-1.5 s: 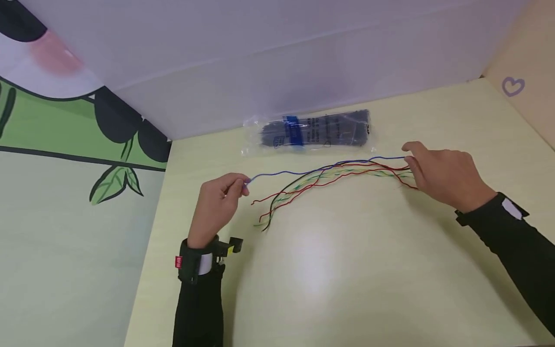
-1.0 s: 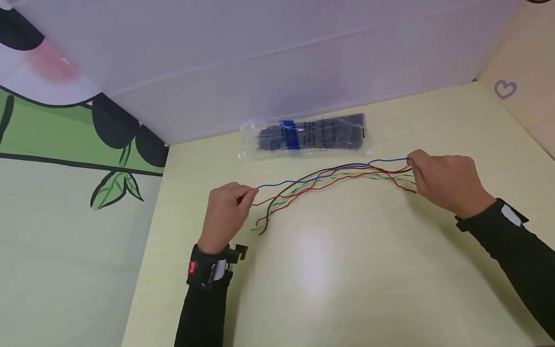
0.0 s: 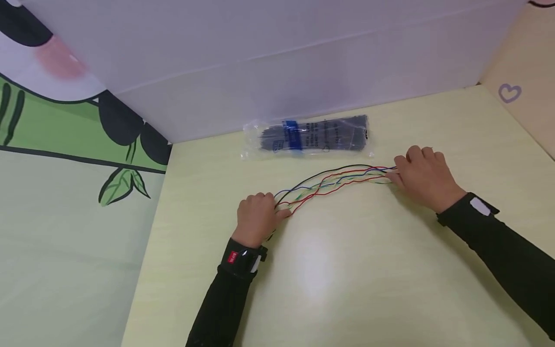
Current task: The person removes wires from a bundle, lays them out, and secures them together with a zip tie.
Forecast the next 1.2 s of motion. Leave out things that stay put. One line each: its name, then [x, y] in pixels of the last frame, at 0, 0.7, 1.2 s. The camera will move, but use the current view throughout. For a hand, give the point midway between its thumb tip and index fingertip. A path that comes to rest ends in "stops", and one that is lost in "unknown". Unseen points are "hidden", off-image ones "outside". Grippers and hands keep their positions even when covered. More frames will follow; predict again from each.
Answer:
left hand: [271, 214] [263, 209] [260, 208]
right hand: [388, 175] [373, 152] [355, 148]

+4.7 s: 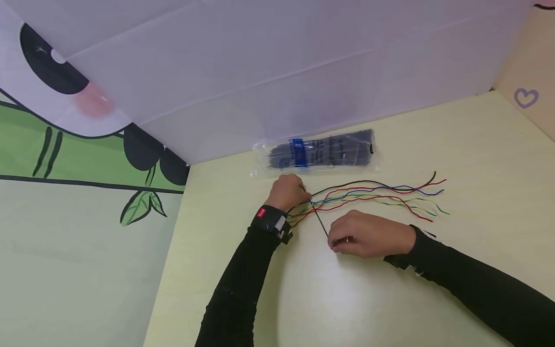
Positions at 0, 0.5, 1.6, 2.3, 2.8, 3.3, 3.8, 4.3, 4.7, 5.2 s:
black zip tie: [319, 220] [318, 214] [317, 211] [296, 203] [301, 222] [304, 221] [305, 221] [307, 222] [309, 222] [306, 230]
left hand: [298, 196] [298, 195] [295, 193] [282, 177] [292, 190] [294, 192] [294, 192] [294, 193] [297, 192] [301, 197]
right hand: [327, 252] [327, 252] [328, 251] [294, 223] [297, 206] [299, 203] [301, 204] [302, 204] [302, 204] [306, 202]

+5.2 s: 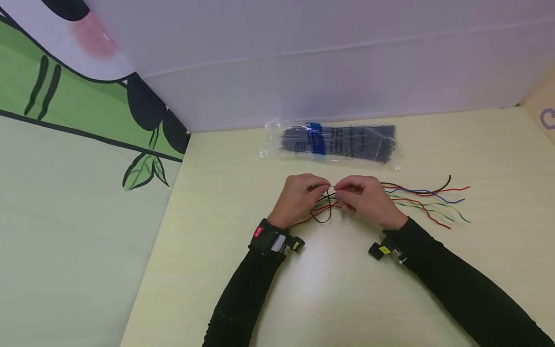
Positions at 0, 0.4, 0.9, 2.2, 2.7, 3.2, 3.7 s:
blue wire: [390, 190] [390, 190] [390, 190] [413, 199] [418, 201] [424, 208] [428, 207]
bundle of colored wires: [369, 192] [369, 192] [359, 199] [355, 197] [357, 196] [360, 197] [361, 200]
black zip tie: [323, 221] [328, 215] [331, 186] [350, 181] [354, 178] [360, 169] [364, 166]
left hand: [321, 187] [327, 189] [318, 190] [312, 197] [316, 195] [313, 199] [314, 201]
right hand: [326, 192] [333, 186] [335, 181] [327, 188] [335, 181] [339, 173] [343, 171]

